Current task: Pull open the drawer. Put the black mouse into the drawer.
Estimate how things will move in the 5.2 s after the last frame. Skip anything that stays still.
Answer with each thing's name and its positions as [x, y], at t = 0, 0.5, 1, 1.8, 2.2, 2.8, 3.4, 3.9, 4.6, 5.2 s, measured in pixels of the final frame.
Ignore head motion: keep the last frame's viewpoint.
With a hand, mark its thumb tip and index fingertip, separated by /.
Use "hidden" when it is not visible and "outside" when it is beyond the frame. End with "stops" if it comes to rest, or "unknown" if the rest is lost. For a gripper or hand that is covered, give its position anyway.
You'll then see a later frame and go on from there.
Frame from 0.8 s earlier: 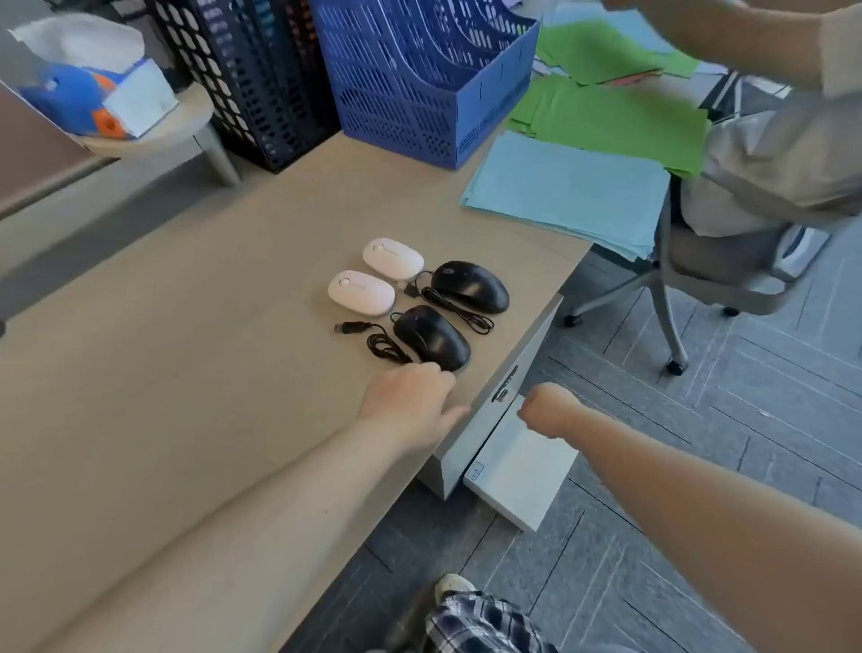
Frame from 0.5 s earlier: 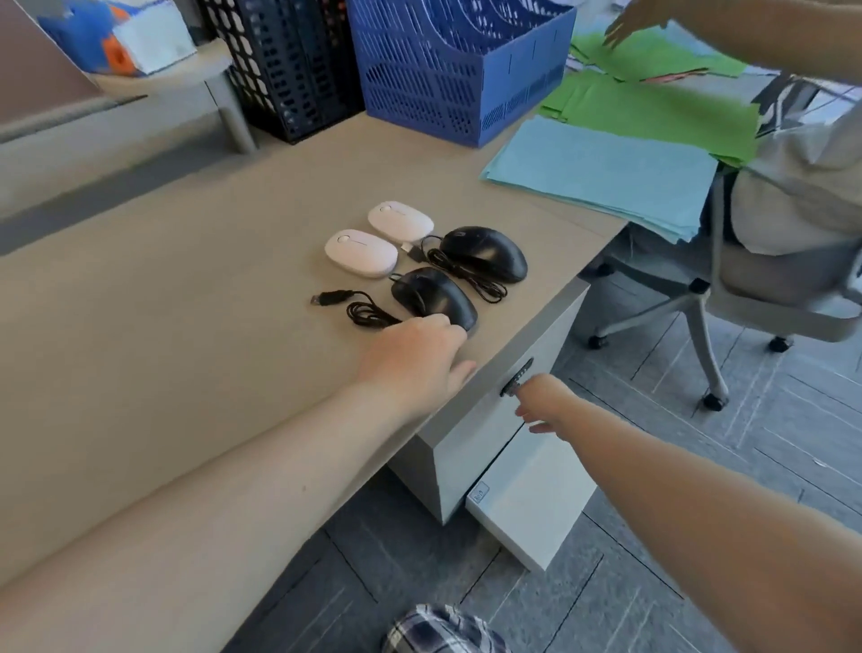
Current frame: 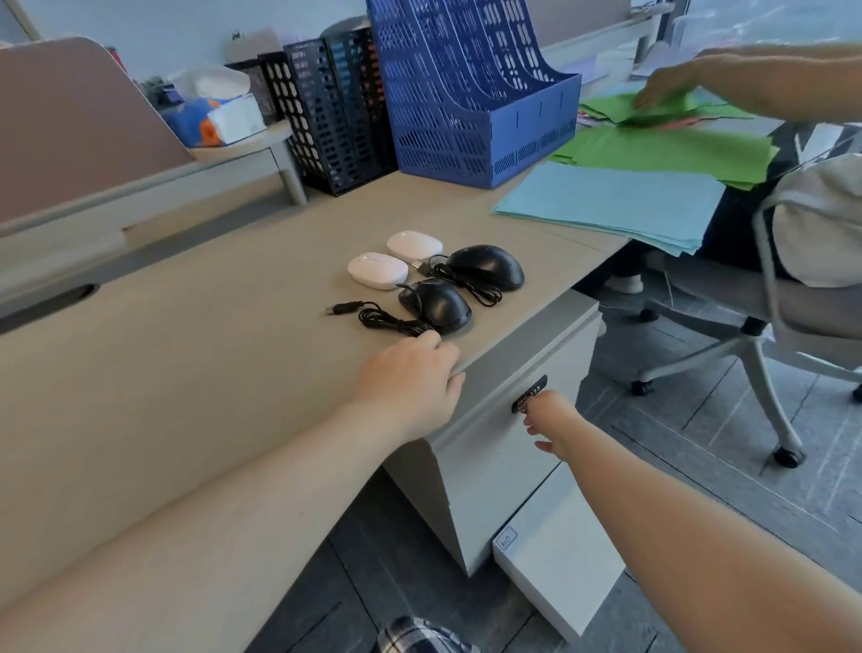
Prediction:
light wooden drawer: [519, 401] [542, 435] [602, 490] stops
black wired mouse: [435, 306] [435, 306] [435, 306] [435, 306] [441, 304] [469, 321] [585, 413] [536, 431] [521, 441] [528, 451]
black wired mouse: [485, 268] [485, 268] [485, 268] [485, 268] [471, 271] [544, 296] [634, 396] [592, 419] [550, 415] [561, 419]
left hand: [463, 363]/[448, 362] [471, 379]/[462, 364] [473, 393]/[459, 382] [473, 344]/[434, 283] [461, 327]/[452, 304] [476, 332]/[485, 312] [614, 451]/[622, 422] [548, 446]/[552, 429] [554, 461]/[531, 429] [517, 306]/[505, 322]
right hand: [529, 404]/[527, 407] [541, 390]/[552, 412] [669, 465]/[678, 486] [503, 287]/[523, 263] [459, 290]/[464, 242] [540, 311]/[537, 278] [634, 414]/[628, 392] [588, 432]/[585, 409] [550, 440]/[550, 397] [523, 294]/[527, 298]

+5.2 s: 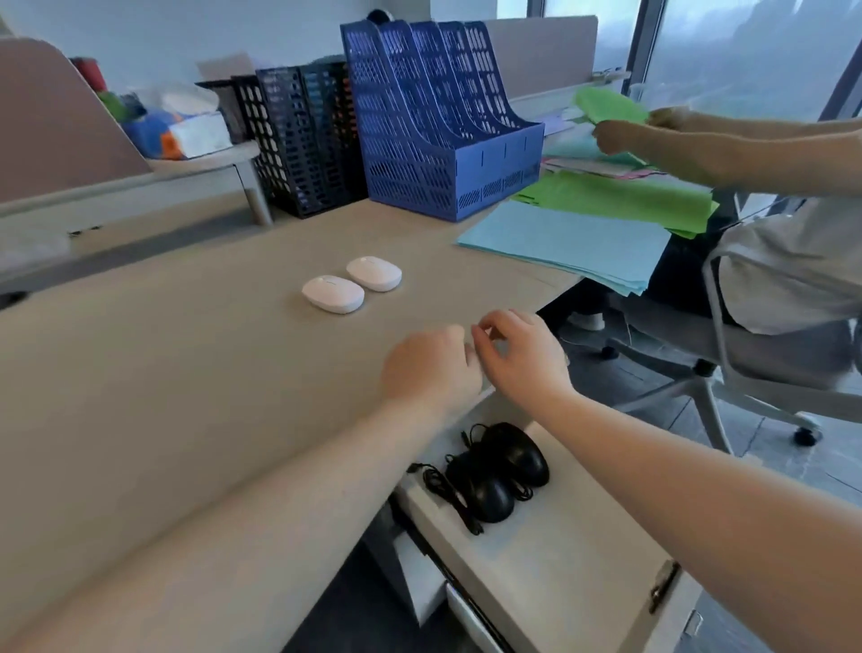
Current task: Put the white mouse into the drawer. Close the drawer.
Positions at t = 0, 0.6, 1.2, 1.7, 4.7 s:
light wooden drawer: [566, 545] [566, 545] [566, 545] [566, 545] [500, 465]
white wireless mouse: [333, 294] [343, 295] [358, 311] [453, 383] [444, 464]
white wireless mouse: [373, 273] [372, 274] [393, 285] [494, 357] [481, 441]
left hand: [467, 336]/[456, 353] [368, 306]/[323, 271] [387, 324]/[340, 279] [487, 412]/[428, 354] [397, 336]/[369, 320]
right hand: [476, 325]/[480, 330] [372, 288]/[386, 264] [378, 298]/[400, 267] [474, 373]/[503, 346] [551, 407]/[563, 411]

